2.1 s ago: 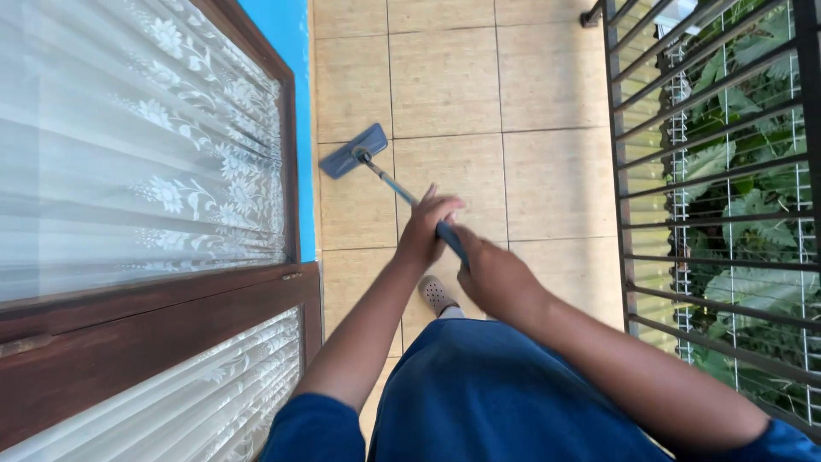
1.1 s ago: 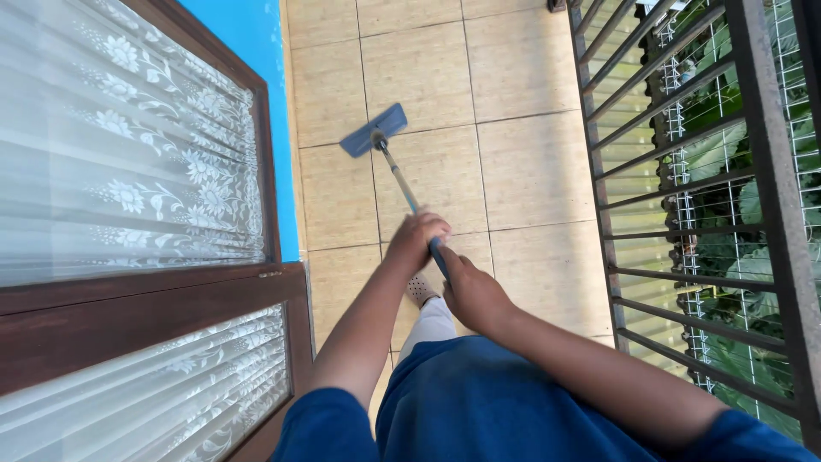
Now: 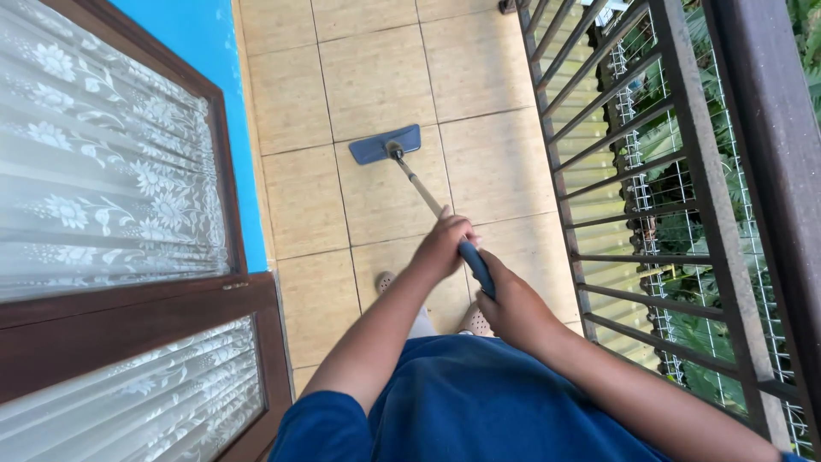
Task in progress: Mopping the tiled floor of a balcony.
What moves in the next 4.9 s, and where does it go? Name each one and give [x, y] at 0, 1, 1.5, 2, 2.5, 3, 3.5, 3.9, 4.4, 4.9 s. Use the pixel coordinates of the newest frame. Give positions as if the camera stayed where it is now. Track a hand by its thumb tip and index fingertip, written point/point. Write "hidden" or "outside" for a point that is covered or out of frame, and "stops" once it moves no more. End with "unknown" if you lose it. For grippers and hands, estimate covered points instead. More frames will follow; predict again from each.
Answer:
blue flat mop: [422, 190] [424, 177] [466, 191] [439, 104] [454, 127] [493, 152] [466, 70] [472, 123] [487, 78] [496, 69]
left hand: [481, 243]/[470, 241] [463, 247]/[471, 228] [513, 260]/[517, 256] [442, 203]/[424, 168] [471, 204]/[478, 159] [536, 225]/[523, 226] [465, 147]/[474, 143] [495, 213]/[483, 204] [496, 178]/[490, 164] [499, 146]/[494, 140]
right hand: [482, 294]/[482, 252] [469, 275]/[469, 238] [515, 299]/[516, 259] [461, 181]/[463, 154] [474, 202]/[479, 178] [517, 263]/[525, 219] [459, 163]/[472, 135] [464, 228]/[465, 189] [480, 186]/[477, 151] [477, 163]/[480, 133]

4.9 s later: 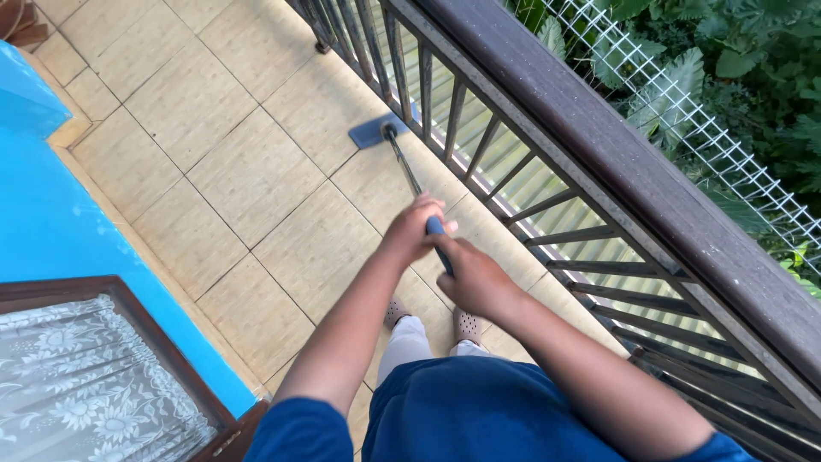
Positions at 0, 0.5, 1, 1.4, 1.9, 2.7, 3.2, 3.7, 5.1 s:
blue flat mop: [405, 168] [422, 216] [389, 157] [408, 253] [430, 303] [466, 407] [470, 455] [450, 422] [396, 424]
left hand: [450, 228]/[442, 223] [477, 276]/[466, 280] [431, 216]/[427, 208] [445, 291]/[453, 286] [483, 348]/[485, 337] [522, 414]/[532, 412] outside [530, 436]/[537, 433] [455, 431]/[455, 427]
right hand: [444, 277]/[428, 242] [489, 352]/[458, 311] [432, 254]/[417, 223] [475, 348]/[448, 302] [533, 409]/[502, 376] outside/[553, 453] outside outside outside

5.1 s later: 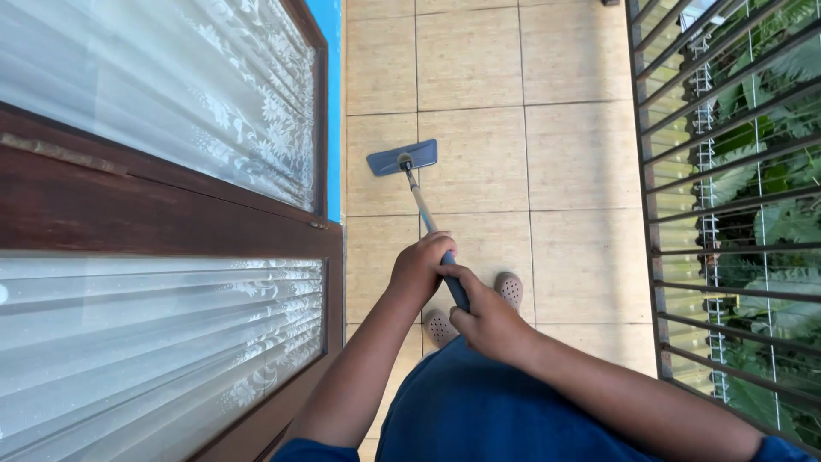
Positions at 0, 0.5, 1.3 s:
blue flat mop: [421, 204] [401, 160] [413, 201]
left hand: [446, 262]/[450, 257] [421, 210]/[428, 201] [439, 264]/[454, 250]
right hand: [459, 310]/[442, 273] [422, 244]/[413, 215] [450, 307]/[436, 273]

